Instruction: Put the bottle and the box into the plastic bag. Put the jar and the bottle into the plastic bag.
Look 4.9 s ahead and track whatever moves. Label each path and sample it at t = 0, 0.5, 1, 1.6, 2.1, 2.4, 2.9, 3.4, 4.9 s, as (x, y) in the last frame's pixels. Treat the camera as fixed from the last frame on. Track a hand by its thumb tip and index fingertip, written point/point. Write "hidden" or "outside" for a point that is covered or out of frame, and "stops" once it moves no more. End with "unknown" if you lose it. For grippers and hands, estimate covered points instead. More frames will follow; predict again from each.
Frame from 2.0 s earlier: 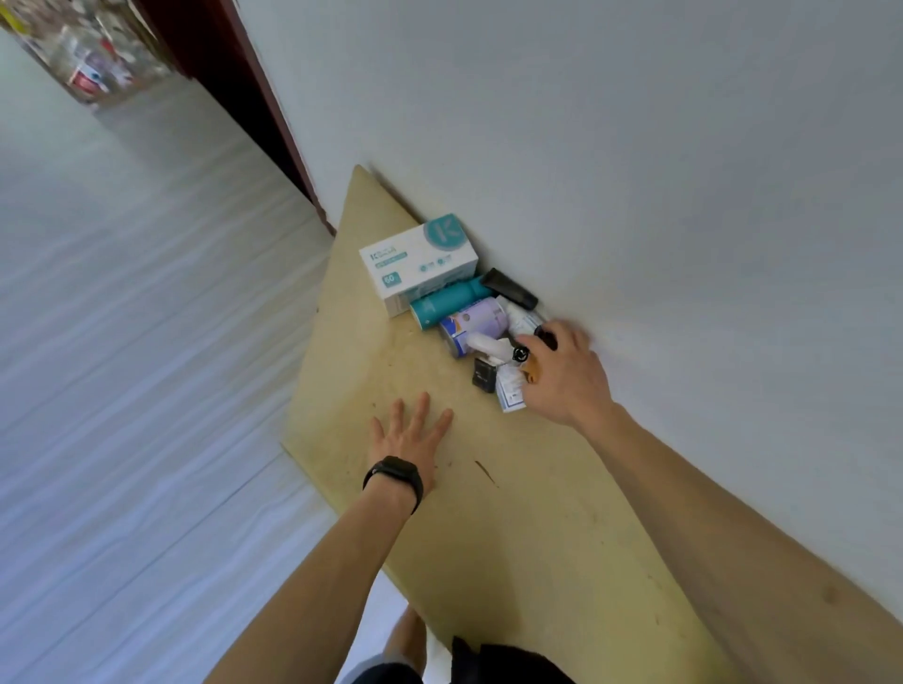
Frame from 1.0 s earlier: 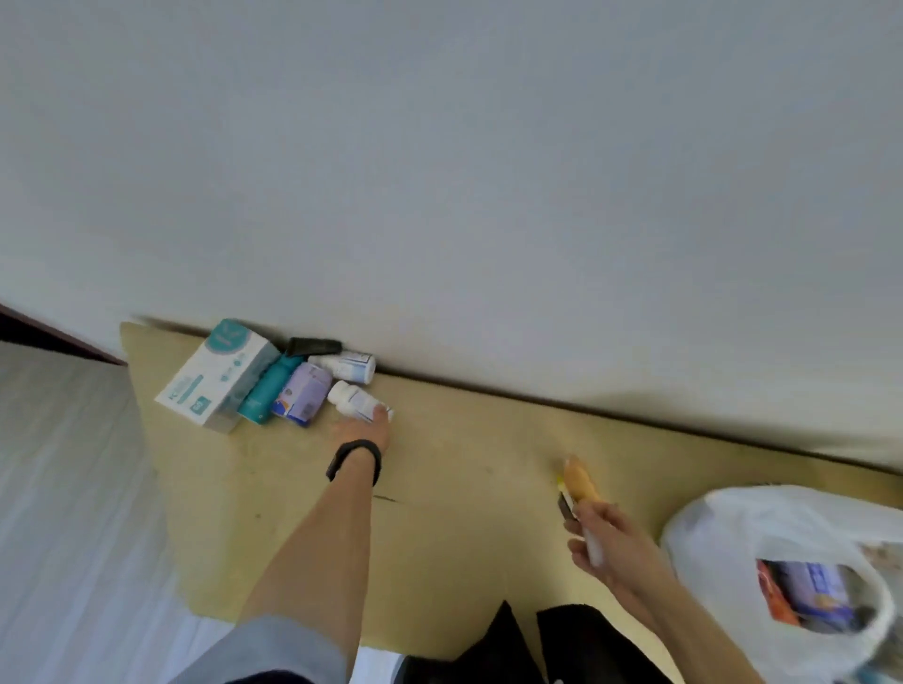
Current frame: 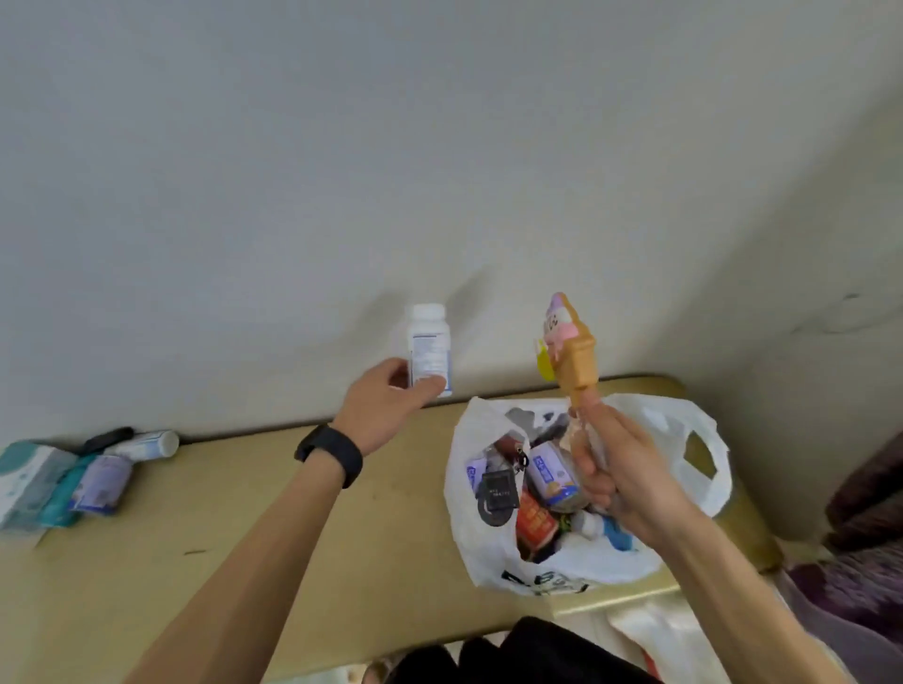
orange toy wand with clear handle and black tag: (576, 369) (687, 472) (619, 483) (513, 500) stops
white pill bottle with printed label: (429, 348) (568, 493) (530, 472) stops
purple can: (103, 484) (103, 484) (103, 484) (103, 484) (103, 484) (103, 484) (103, 484) (103, 479) (254, 474)
white printed plastic bag: (578, 494) (578, 494) (566, 493) (575, 483) (560, 482) stops
left hand: (440, 377)/(428, 378) (576, 501)/(549, 475) (473, 443)/(470, 431) (496, 437)/(517, 437) (403, 464)/(398, 442) (276, 524)/(271, 499) (92, 601)/(91, 581) (124, 606)/(75, 568) (104, 434)/(82, 443)
right hand: (582, 391)/(585, 443) (710, 486)/(690, 525) (637, 498)/(649, 524) (524, 520)/(510, 471) (558, 451)/(547, 437) (377, 466)/(370, 455) (189, 528)/(179, 515) (68, 503)/(88, 458) (221, 496)/(230, 460)

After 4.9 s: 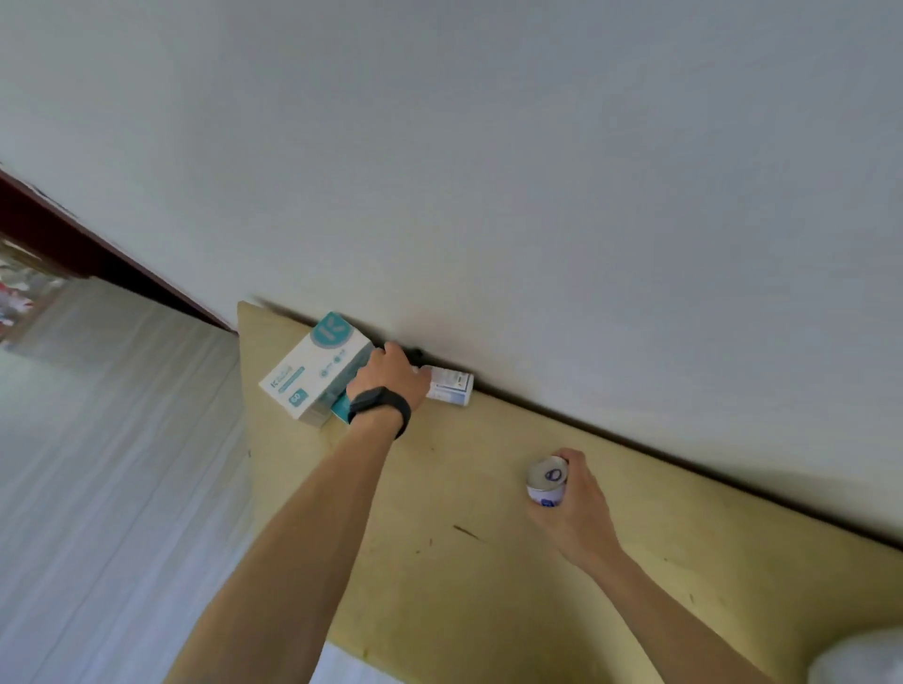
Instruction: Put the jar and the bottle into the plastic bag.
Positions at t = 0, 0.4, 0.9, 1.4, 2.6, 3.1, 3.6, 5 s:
purple can: (547, 482) (548, 488) (538, 485) outside outside outside outside outside
black tube: (412, 355) (423, 355) (428, 357) (611, 483) outside outside stops
white printed plastic bag: (861, 660) (861, 660) (861, 660) (861, 660) (861, 660) outside outside outside
left hand: (427, 364)/(397, 358) (425, 354)/(409, 359) (405, 369)/(411, 366) (612, 502)/(618, 473) outside outside outside outside
right hand: (526, 507)/(548, 467) (529, 506)/(548, 468) (520, 509)/(538, 461) outside/(840, 658) unknown

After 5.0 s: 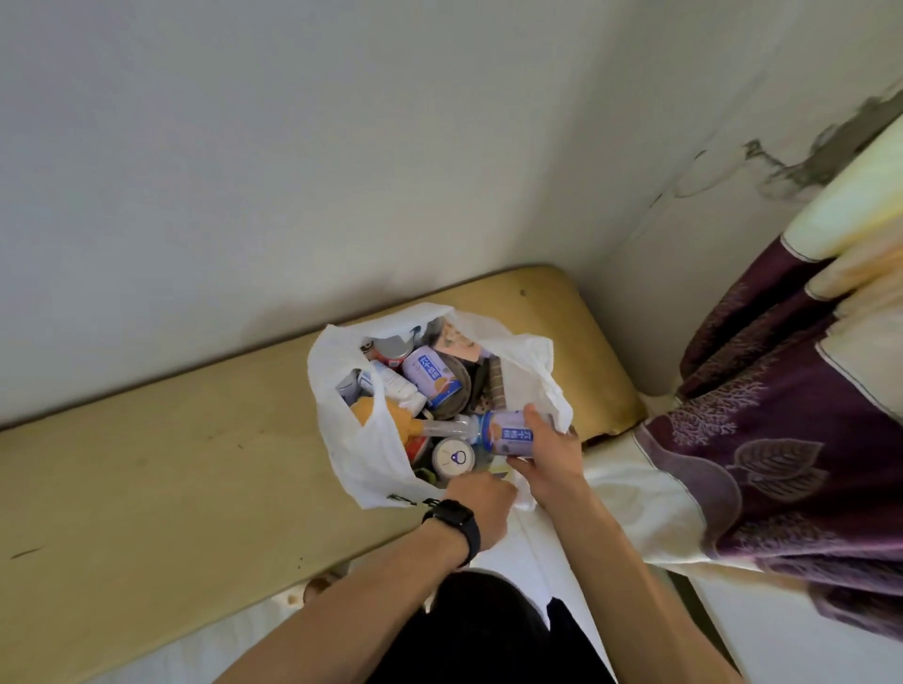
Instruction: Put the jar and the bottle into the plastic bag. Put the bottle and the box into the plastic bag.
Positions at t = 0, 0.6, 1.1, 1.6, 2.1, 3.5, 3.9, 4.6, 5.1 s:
white pill bottle with blue label: outside outside outside outside outside outside outside outside (126, 495)
purple can: (508, 433) (511, 446) (478, 465) (493, 459) (501, 451) hidden hidden hidden hidden
white printed plastic bag: (435, 409) (431, 405) (431, 405) (430, 406) (430, 405) (418, 388) stops
left hand: (494, 503)/(506, 495) (456, 468)/(460, 431) (447, 468)/(458, 429) (479, 478)/(488, 422) (498, 468)/(479, 431) outside outside outside outside
right hand: (521, 409)/(524, 425) (487, 456)/(514, 435) (469, 481)/(481, 446) (520, 474)/(533, 461) (541, 472)/(531, 469) (46, 482)/(40, 459) outside outside (122, 514)/(139, 473)

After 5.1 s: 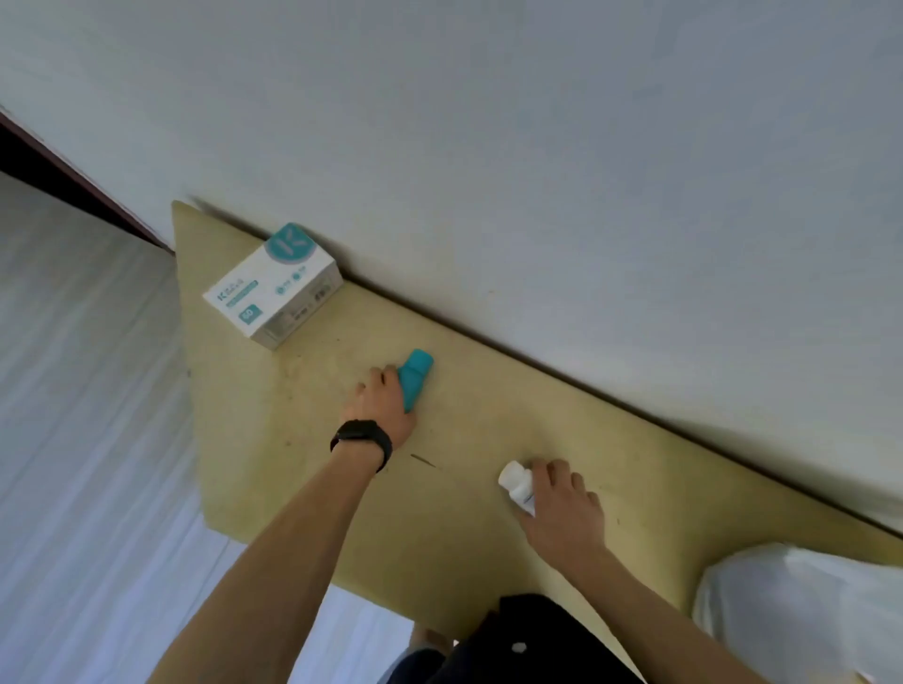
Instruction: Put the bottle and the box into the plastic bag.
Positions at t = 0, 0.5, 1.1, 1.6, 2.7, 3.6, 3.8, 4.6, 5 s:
white pill bottle with blue label: (522, 488) (867, 672) outside outside outside stops
teal bottle: (412, 379) (628, 525) outside outside stops
white and teal box: (274, 285) (274, 285) (274, 285) (274, 285) (274, 285) (274, 285) (274, 285) (367, 401) (654, 519)
white printed plastic bag: (804, 618) (804, 618) (804, 618) (813, 657) (789, 632) (769, 570) stops
left hand: (409, 406)/(391, 376) (679, 514)/(665, 509) outside outside outside (383, 539)/(363, 491) (321, 424)/(291, 370) (376, 458)/(330, 370) (655, 594)/(605, 466)
right hand: (515, 507)/(537, 474) outside/(761, 577) outside outside outside (528, 526)/(515, 470) (502, 491)/(495, 427) (490, 481)/(495, 429) (833, 598)/(747, 539)

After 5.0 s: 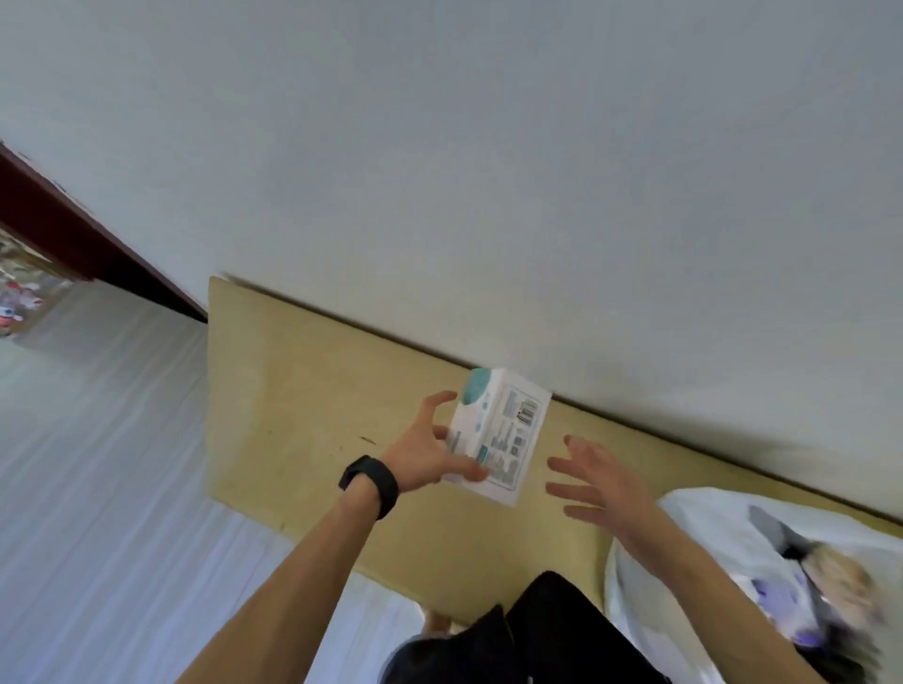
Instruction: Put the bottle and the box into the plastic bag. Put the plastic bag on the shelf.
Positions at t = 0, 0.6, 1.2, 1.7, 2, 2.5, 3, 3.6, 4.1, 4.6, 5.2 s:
orange toy wand with clear handle and black tag: (755, 649) (755, 649) (755, 649) (755, 649) (755, 649) (755, 649) (755, 649) outside hidden hidden hidden
white pill bottle with blue label: (822, 613) (822, 613) (822, 613) (822, 613) (822, 613) (822, 613) (822, 613) outside outside outside outside
white and teal box: (498, 433) outside outside outside outside outside outside outside outside hidden hidden
white printed plastic bag: (762, 592) (762, 592) (702, 576) (713, 581) (731, 602) (734, 607) (717, 591) (733, 589) (722, 590) (404, 665) outside
left hand: (482, 474)/(457, 394) outside (803, 612)/(776, 626) (793, 587)/(790, 601) (800, 596)/(811, 633) (827, 641)/(834, 666) (870, 586)/(853, 616) outside (848, 644)/outside unknown
right hand: (567, 441)/(559, 437) outside outside outside outside outside outside outside outside unknown

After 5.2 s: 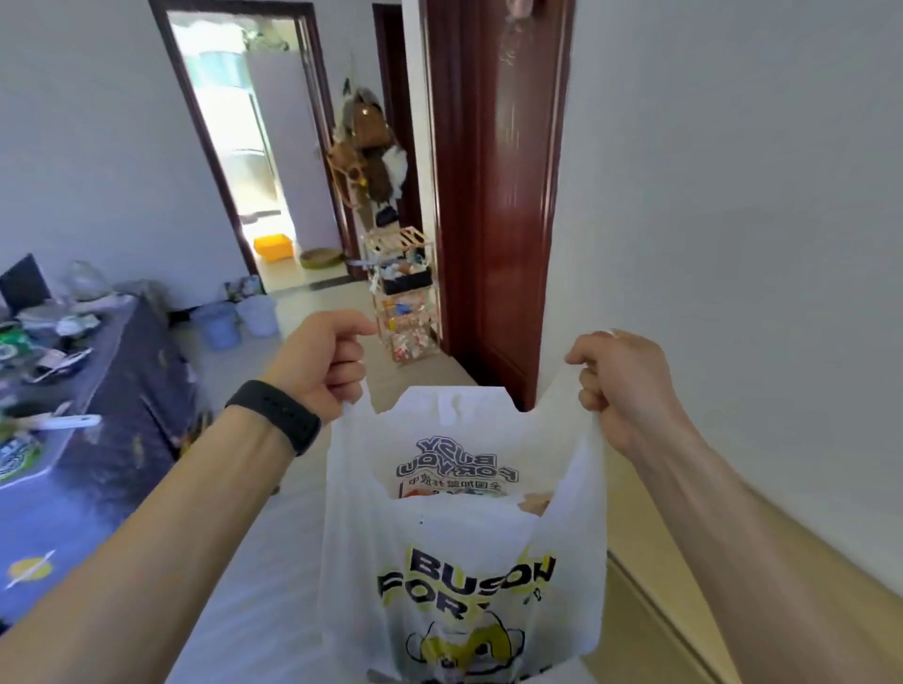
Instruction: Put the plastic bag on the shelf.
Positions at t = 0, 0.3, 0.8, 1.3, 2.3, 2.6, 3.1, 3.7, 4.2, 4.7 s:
white pill bottle with blue label: (557, 458) (486, 409) (411, 356) (366, 292) hidden hidden (368, 180) (370, 179) hidden hidden
white printed plastic bag: (466, 536) (447, 442) (449, 349) (392, 284) (357, 189) (358, 173) (370, 173) (362, 172) (375, 197) (382, 213)
left hand: (375, 335)/(335, 336) (344, 313)/(313, 314) (368, 297)/(352, 297) (354, 248)/(344, 245) (337, 159)/(332, 157) (354, 139)/(347, 136) (375, 163)/(367, 155) (380, 166)/(374, 159) (375, 189)/(385, 187) (386, 212)/(395, 217)
right hand: (568, 362)/(606, 351) (507, 317)/(537, 303) (477, 282)/(483, 276) (428, 249)/(432, 242) (375, 161)/(377, 155) (379, 146)/(380, 143) (386, 167)/(384, 164) (388, 172)/(384, 166) (394, 199)/(402, 208) (388, 219)/(398, 220)

